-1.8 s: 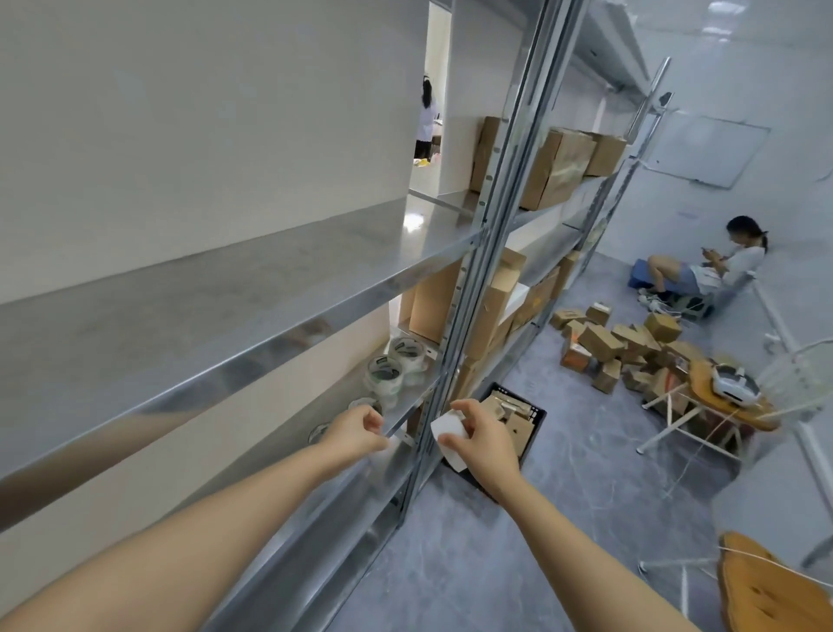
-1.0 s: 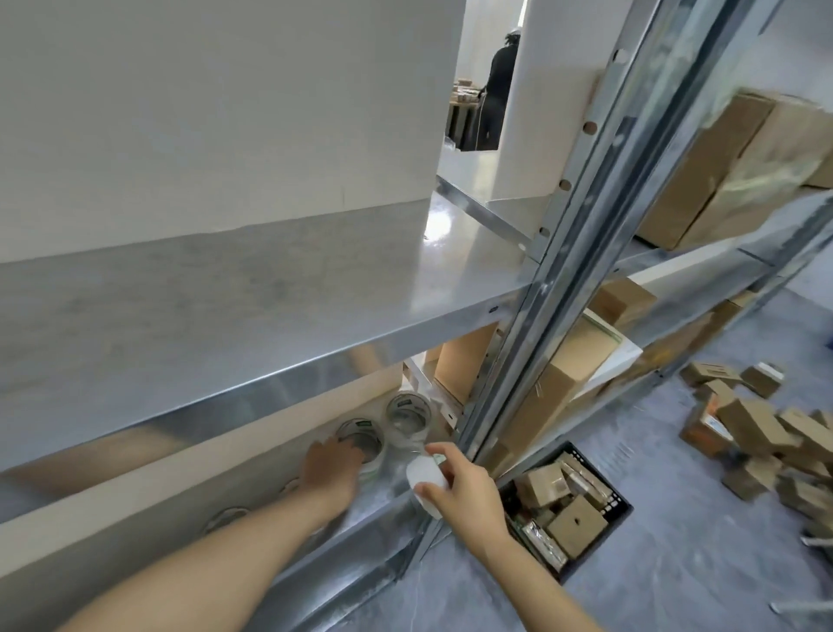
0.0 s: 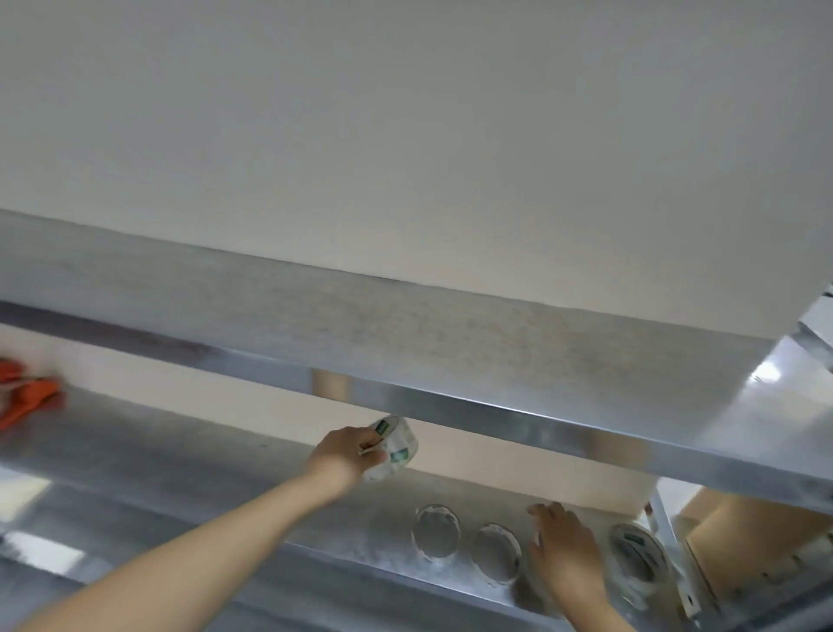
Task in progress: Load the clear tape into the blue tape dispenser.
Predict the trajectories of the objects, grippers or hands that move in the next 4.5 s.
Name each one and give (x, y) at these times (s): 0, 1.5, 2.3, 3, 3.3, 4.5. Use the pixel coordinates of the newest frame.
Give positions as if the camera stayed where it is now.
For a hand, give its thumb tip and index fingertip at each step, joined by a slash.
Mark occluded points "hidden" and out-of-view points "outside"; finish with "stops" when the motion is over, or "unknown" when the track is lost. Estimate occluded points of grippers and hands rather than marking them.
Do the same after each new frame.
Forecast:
clear tape roll with green label: (389, 447) outside outside outside outside outside
left hand: (385, 450)/(376, 452) outside outside outside outside outside
right hand: (534, 572)/(532, 541) outside outside outside outside outside

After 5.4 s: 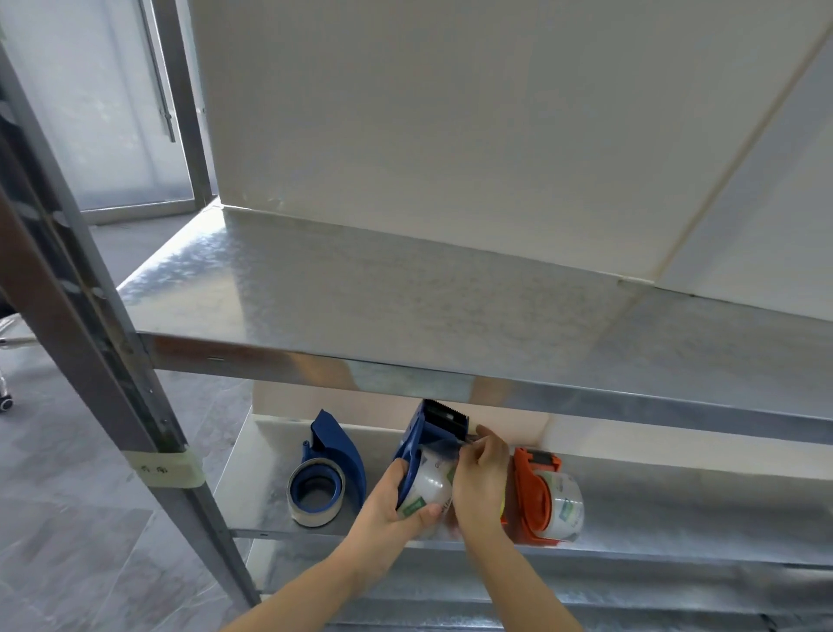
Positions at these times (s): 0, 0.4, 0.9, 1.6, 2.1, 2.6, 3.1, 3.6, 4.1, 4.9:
clear tape roll with green label: (427, 486) (451, 492) (465, 505) (438, 492) (411, 511) (415, 506) (416, 498) (417, 479) stops
blue tape dispenser: (424, 453) (437, 456) (457, 467) (442, 456) (415, 482) (418, 484) (411, 476) (412, 461) (396, 470) (411, 466)
white tape core: (316, 494) (316, 494) (316, 494) (316, 494) (316, 494) (316, 494) (316, 494) (316, 494) (324, 493) (327, 468)
left hand: (445, 504)/(415, 454) (469, 516)/(440, 455) (489, 524)/(477, 485) (457, 519)/(455, 521) (430, 519)/(428, 527) (436, 496)/(428, 503) (436, 466)/(422, 482) (424, 452)/(403, 464) (321, 476)/(313, 468) (289, 498)/(288, 490)
right hand: (471, 447)/(469, 441) (485, 439)/(485, 443) (496, 405)/(498, 423) (451, 406)/(448, 412) (418, 454)/(401, 458) (434, 460)/(409, 468) (439, 463)/(419, 478) (421, 485)/(423, 461) (371, 475)/(378, 439) (314, 480)/(319, 482)

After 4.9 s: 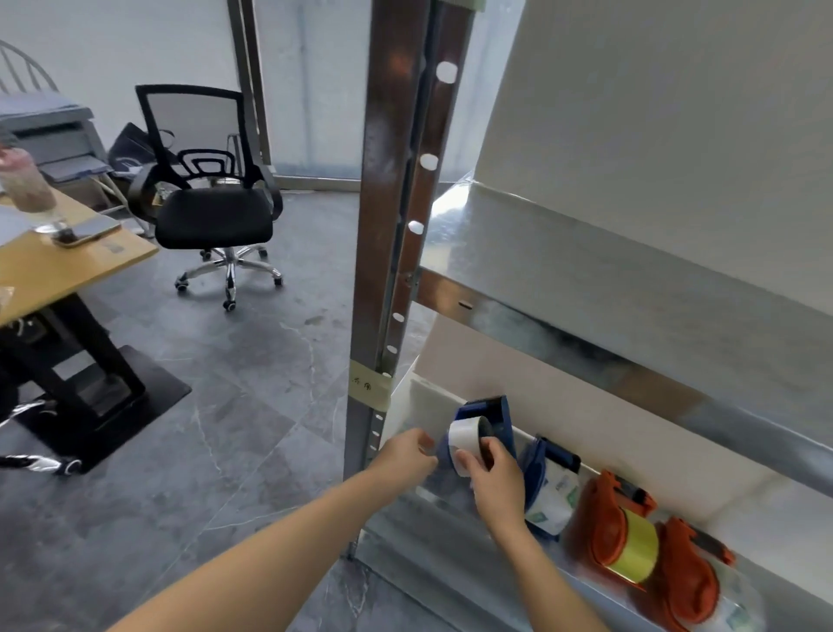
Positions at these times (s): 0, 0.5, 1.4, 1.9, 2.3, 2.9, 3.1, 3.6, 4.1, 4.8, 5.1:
blue tape dispenser: (479, 438) (473, 461) (477, 453) stops
white tape core: (467, 446) (508, 465) (733, 581) outside outside hidden hidden outside outside outside outside
left hand: (438, 456)/(436, 449) (454, 463)/(453, 471) (672, 517)/(663, 473) outside outside outside outside outside outside outside outside
right hand: (463, 451)/(466, 454) (500, 456)/(511, 452) (733, 550)/(783, 533) outside outside unknown

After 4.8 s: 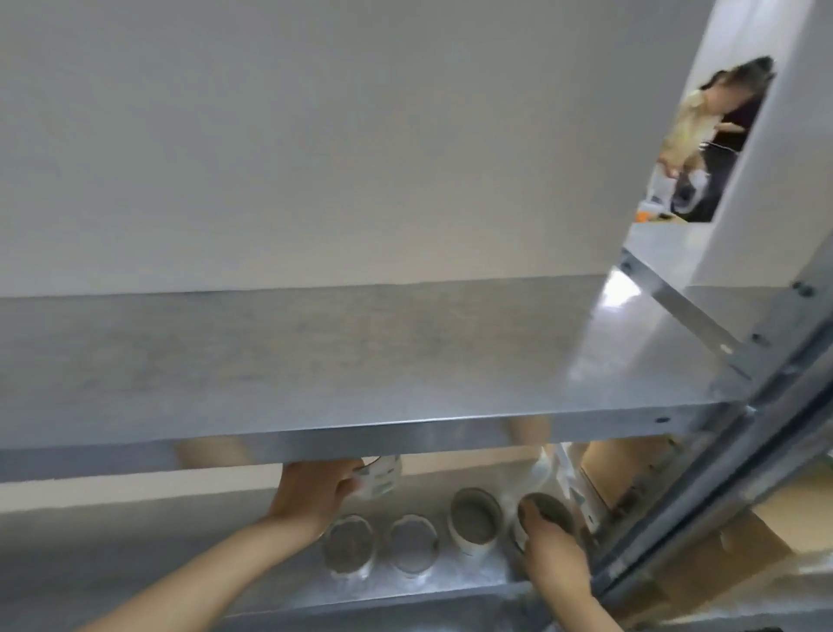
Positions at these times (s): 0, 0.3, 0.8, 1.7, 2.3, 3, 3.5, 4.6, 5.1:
clear tape roll with green label: (376, 476) (272, 475) outside outside outside outside outside outside outside
left hand: (350, 468)/(353, 459) (248, 487)/(256, 470) outside outside outside outside outside outside outside
right hand: (522, 518)/(526, 512) (446, 487)/(440, 458) (46, 524)/(32, 497) outside outside outside outside outside outside

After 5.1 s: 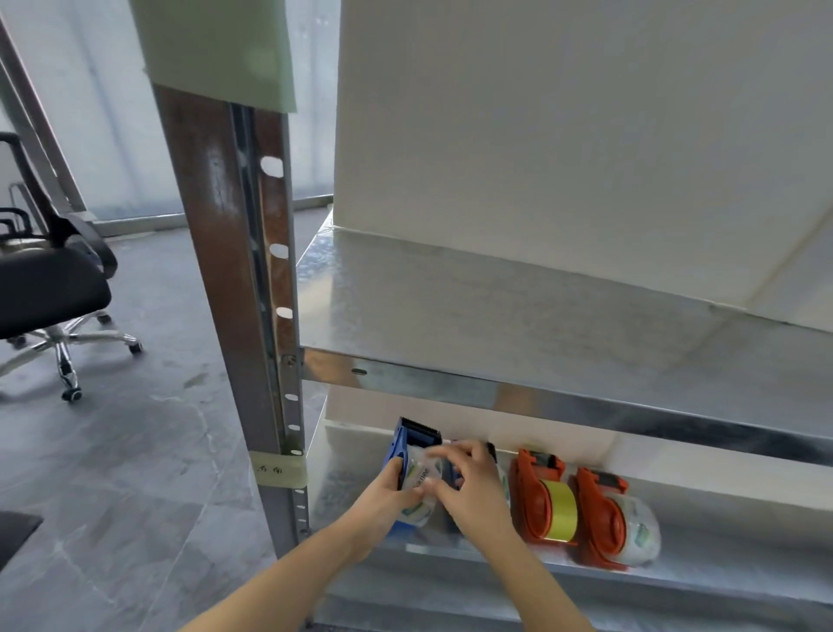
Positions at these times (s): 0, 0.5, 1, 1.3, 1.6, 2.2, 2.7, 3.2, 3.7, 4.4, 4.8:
clear tape roll with green label: (420, 489) (444, 476) (457, 503) (445, 493) (444, 487) (451, 503) (441, 503) (427, 512) (422, 484) (411, 492) (410, 507)
blue tape dispenser: (410, 463) (435, 443) (445, 462) (434, 457) (443, 450) (451, 459) (447, 469) (437, 475) (436, 452) (413, 457) (412, 475)
left hand: (426, 492)/(426, 477) (439, 503)/(442, 470) (452, 528)/(441, 513) (444, 524)/(445, 501) (439, 512)/(441, 492) (446, 527)/(449, 508) (461, 504)/(452, 485) (447, 507)/(432, 520) (445, 489)/(439, 505) (425, 473)/(419, 470) (413, 485)/(414, 493)
right hand: (423, 479)/(424, 450) (492, 434)/(482, 436) (490, 408)/(490, 425) (485, 417)/(476, 424) (487, 434)/(500, 444) (501, 427)/(513, 445) (488, 412)/(477, 410) (479, 418)/(481, 433) (440, 416)/(428, 426) (433, 420)/(421, 445) (427, 446)/(418, 475)

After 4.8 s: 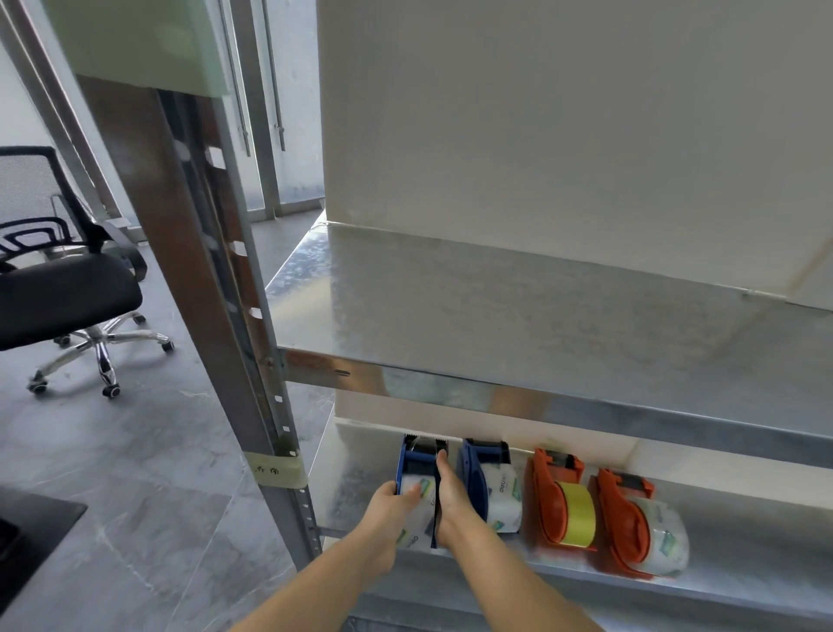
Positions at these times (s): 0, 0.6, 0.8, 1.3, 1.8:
clear tape roll with green label: (416, 508) (423, 479) (423, 476) (419, 479) (418, 486)
blue tape dispenser: (420, 476) (425, 459) (426, 458) (422, 458) (420, 465)
left hand: (418, 487)/(421, 494) (425, 456)/(424, 469) (418, 467)/(407, 461) (408, 485)/(405, 460) (412, 472)/(408, 442)
right hand: (434, 446)/(427, 475) (417, 508)/(418, 482) (423, 506)/(410, 499) (424, 497)/(441, 458) (435, 487)/(451, 453)

